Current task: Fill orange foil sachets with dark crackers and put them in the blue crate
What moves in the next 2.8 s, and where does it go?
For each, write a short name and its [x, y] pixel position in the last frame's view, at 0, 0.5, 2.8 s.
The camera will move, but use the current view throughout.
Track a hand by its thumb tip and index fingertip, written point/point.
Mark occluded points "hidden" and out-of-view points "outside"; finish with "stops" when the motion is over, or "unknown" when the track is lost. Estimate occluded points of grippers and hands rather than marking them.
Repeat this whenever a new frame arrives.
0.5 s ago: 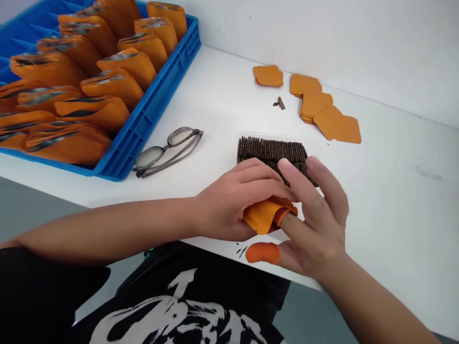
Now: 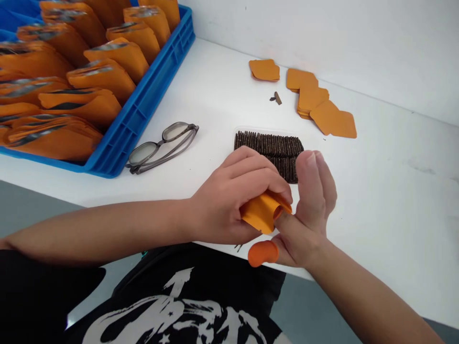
orange foil sachet: [263, 211] [250, 191] [260, 197]
left hand: [288, 217]/[287, 203] [265, 200]/[268, 195] [283, 213]/[298, 179]
right hand: [244, 250]/[261, 215] [327, 159]/[338, 171] [296, 206]/[325, 183]

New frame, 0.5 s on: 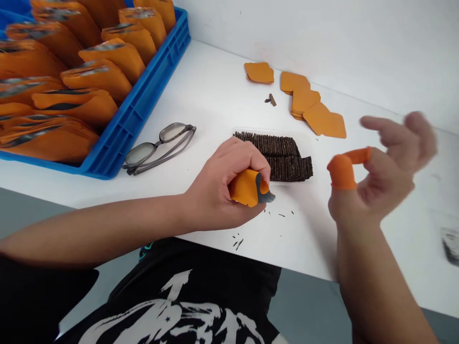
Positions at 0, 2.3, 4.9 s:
orange foil sachet: [249, 188] [259, 193] outside
left hand: [264, 197]/[267, 191] [282, 208]/[295, 175] unknown
right hand: [322, 156]/[332, 168] [293, 201]/[320, 177] outside

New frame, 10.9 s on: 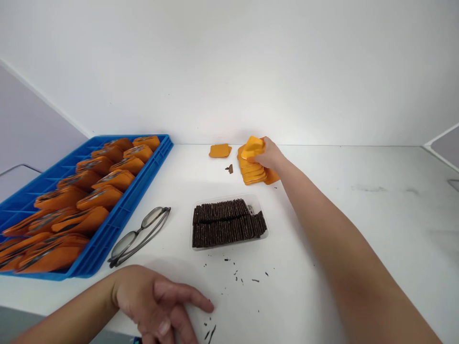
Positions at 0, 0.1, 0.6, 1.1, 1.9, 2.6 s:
stack of orange foil sachets: [252, 161] [256, 155] [324, 71] hidden hidden hidden
left hand: outside/[213, 312] outside/[212, 310] outside unknown
right hand: [250, 158]/[255, 145] [255, 151]/[261, 136] [327, 72]/[378, 1] unknown

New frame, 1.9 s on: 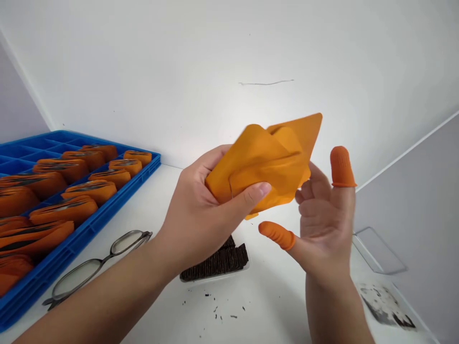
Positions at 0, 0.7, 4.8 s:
stack of orange foil sachets: [264, 167] [272, 196] hidden
left hand: [272, 185]/[263, 165] [278, 221]/[247, 118] unknown
right hand: [264, 226]/[336, 150] [268, 226]/[288, 199] unknown

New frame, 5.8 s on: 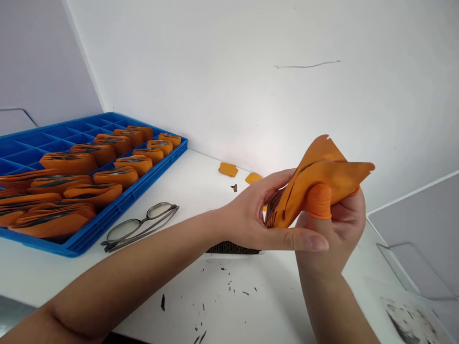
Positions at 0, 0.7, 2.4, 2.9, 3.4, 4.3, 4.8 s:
stack of orange foil sachets: [312, 183] [294, 180] [295, 206] [297, 194] [294, 180] [226, 191] [226, 191]
orange foil sachet: hidden hidden hidden [323, 195] [337, 175] [327, 179] [300, 189]
left hand: [326, 256]/[323, 209] [293, 181]/[315, 179] [292, 225]/[294, 210] [312, 191]/[309, 158] [320, 202]/[318, 175] unknown
right hand: [315, 184]/[315, 188] [356, 169]/[347, 164] [289, 219]/[295, 200] [297, 206]/[304, 220] [331, 175]/[306, 187] [337, 178]/[330, 213] [308, 194]/[319, 202]

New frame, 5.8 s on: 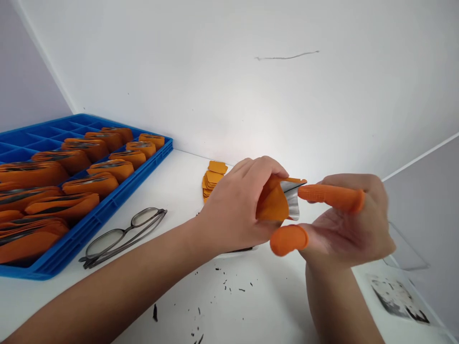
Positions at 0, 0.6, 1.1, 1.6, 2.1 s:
orange foil sachet: [278, 199] [287, 193] [278, 191] [276, 210] [300, 228]
left hand: [292, 217]/[284, 187] [268, 205]/[303, 173] [282, 218]/[297, 185] [285, 247]/[313, 213] [303, 266]/[322, 226]
right hand: [272, 214]/[305, 201] [272, 210]/[300, 211] [285, 223]/[286, 211] [283, 234]/[278, 233] [313, 225]/[315, 249]

